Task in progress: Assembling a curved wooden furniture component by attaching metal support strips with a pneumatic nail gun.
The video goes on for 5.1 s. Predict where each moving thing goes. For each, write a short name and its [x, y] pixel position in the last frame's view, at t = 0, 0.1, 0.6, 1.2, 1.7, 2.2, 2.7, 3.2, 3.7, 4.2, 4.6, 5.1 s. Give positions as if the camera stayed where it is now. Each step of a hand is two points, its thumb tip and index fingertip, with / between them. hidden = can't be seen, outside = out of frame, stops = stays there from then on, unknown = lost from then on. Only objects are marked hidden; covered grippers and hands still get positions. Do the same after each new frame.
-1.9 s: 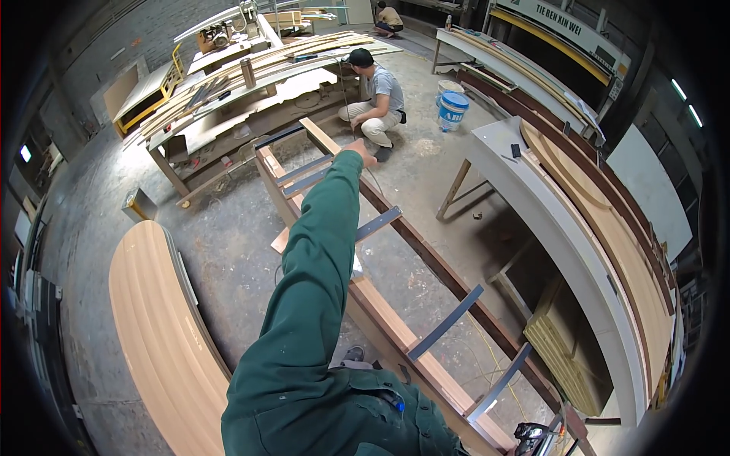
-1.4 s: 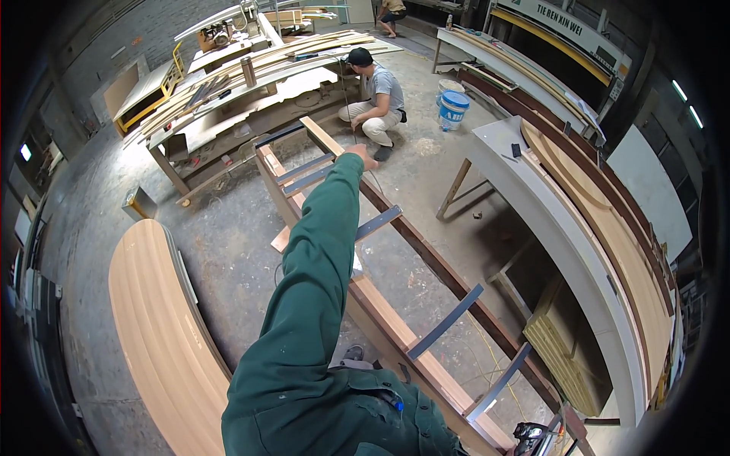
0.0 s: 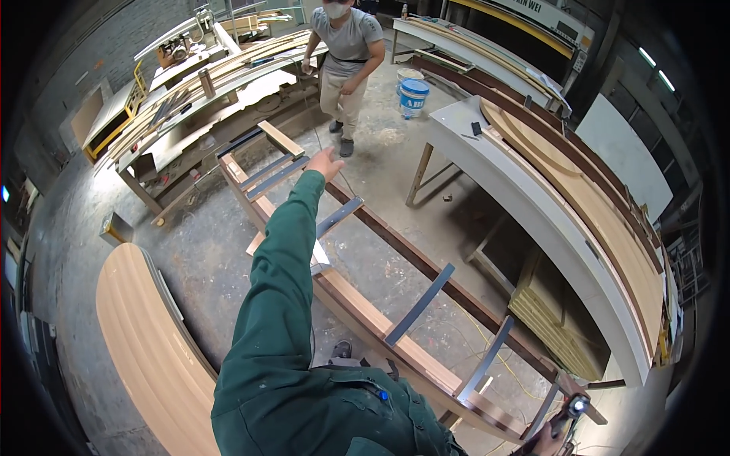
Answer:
black pneumatic nail gun: [569, 413] [570, 427] [540, 434] [515, 436] [517, 431] [506, 435] [507, 439] [503, 439] [493, 447] [494, 455] outside [535, 420]
small silver strip of nails: hidden hidden hidden [357, 173] [416, 297] [504, 380] [504, 395] [503, 404] [499, 417] hidden hidden hidden
left hand: [344, 164]/[333, 148] [350, 154]/[338, 139] [310, 137]/[306, 136] [346, 167]/[352, 171] [415, 291]/[416, 274] [502, 378]/[505, 375] [502, 393]/[506, 390] [488, 408]/[501, 401] [473, 410]/[494, 402] [496, 400]/[501, 400] [489, 401]/[498, 398] [418, 353]/[424, 345]
right hand: [546, 423]/[558, 426] [553, 434]/[565, 436] [537, 440]/[531, 435] [516, 442]/[511, 430] [514, 443]/[496, 445] [496, 441]/[494, 430] [492, 443]/[481, 442] [489, 445]/[491, 430] outside/[487, 438] outside/[486, 448] outside/[508, 455] [516, 422]/[542, 422]

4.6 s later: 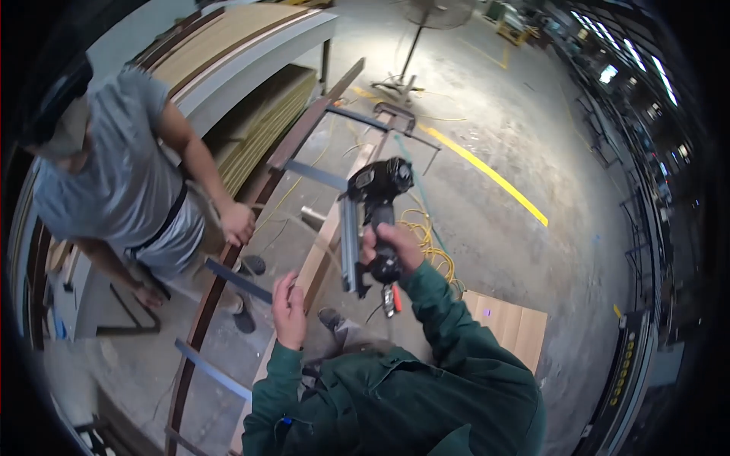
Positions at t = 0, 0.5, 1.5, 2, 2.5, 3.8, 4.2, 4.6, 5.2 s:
black pneumatic nail gun: [375, 205] [336, 176] [316, 194] stops
steel try square: outside outside [227, 426] [248, 372] [242, 378] stops
dark blue-grey metal support strip: [212, 370] [212, 370] [212, 370] [212, 370] [230, 368] [234, 365] [236, 363] [242, 361] [242, 360]
left hand: [297, 289]/[295, 273] [267, 382]/[258, 374] [270, 417]/[254, 414] [243, 390]/[226, 386] [242, 372]/[234, 363] [236, 373]/[226, 366] [188, 344]/[181, 344] [199, 355]/[208, 355] [201, 348]/[203, 345]
right hand: [378, 231]/[370, 240] [337, 200]/[338, 165] [288, 370]/[263, 361] [311, 361]/[293, 358] [307, 368]/[289, 366] stops

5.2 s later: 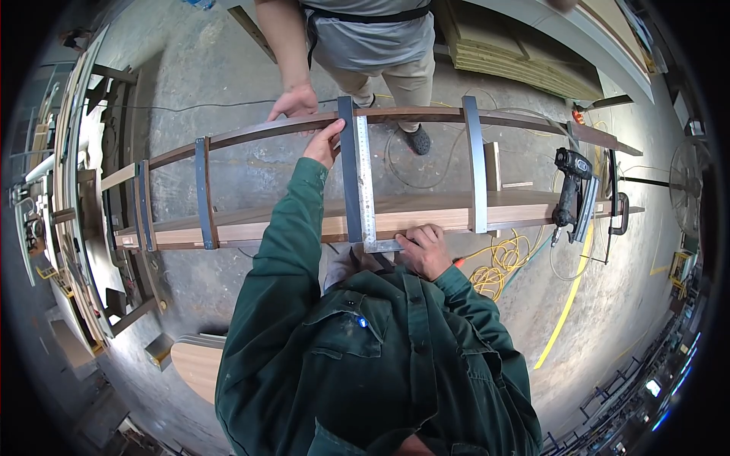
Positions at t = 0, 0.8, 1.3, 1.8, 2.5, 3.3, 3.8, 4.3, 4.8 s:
black pneumatic nail gun: [573, 185] [573, 185] [573, 185] [573, 185] [575, 181] [525, 136] [345, 112] [345, 116] [341, 119]
steel try square: [366, 194] [364, 193] [366, 192] [502, 172] [506, 143] stops
dark blue-grey metal support strip: [350, 170] [349, 167] [346, 165] [340, 167] [331, 169] [359, 171] [381, 171] stops
left hand: [340, 123]/[340, 121] [341, 121]/[339, 117] [336, 118]/[337, 118] [335, 119]/[337, 120] [331, 120]/[335, 120] [347, 125]/[343, 120] [363, 127]/[349, 120] stops
right hand: [406, 254]/[400, 238] [406, 250]/[399, 237] [404, 250]/[397, 235] [479, 232]/[488, 217] [544, 208]/[560, 197] [533, 173]/[536, 176] [377, 132]/[389, 143] [379, 138]/[390, 147] [377, 140]/[387, 150]

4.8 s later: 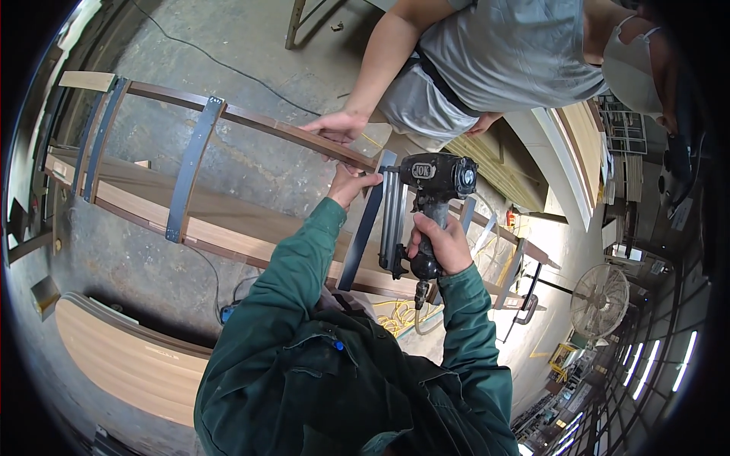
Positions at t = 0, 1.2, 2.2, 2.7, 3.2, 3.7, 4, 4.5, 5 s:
black pneumatic nail gun: [427, 197] [429, 197] [448, 293] [402, 340] [383, 331] [387, 337] [382, 332] [418, 346] [484, 350]
dark blue-grey metal support strip: [366, 221] [362, 220] [361, 212] [360, 211] [367, 212] [368, 215] [367, 215] [367, 215] [344, 207]
left hand: [380, 177]/[358, 159] [356, 158]/[358, 156] [356, 152]/[359, 153] [376, 181]/[382, 176] [386, 192]/[385, 183] [387, 192]/[386, 183] [386, 192]/[385, 183] [384, 188]/[384, 182] [358, 197]/[356, 190]
right hand: [419, 216]/[418, 225] [416, 209]/[417, 219] [433, 309]/[433, 313] [391, 348]/[396, 349] [380, 350]/[384, 349] [382, 354]/[385, 352] [378, 352]/[382, 350] [404, 365]/[406, 364] [460, 358]/[458, 359]

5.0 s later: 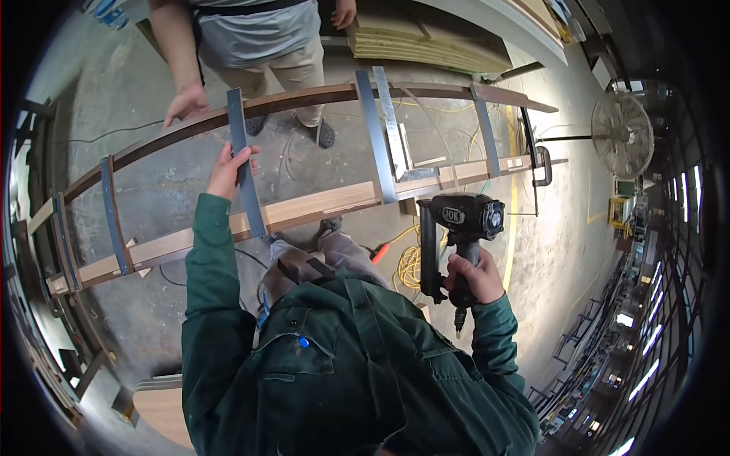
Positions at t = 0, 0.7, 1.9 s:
black pneumatic nail gun: [459, 231] [434, 225] [488, 132]
right hand: [453, 257]/[455, 258] [431, 254]/[432, 248] [497, 174]/[504, 140]

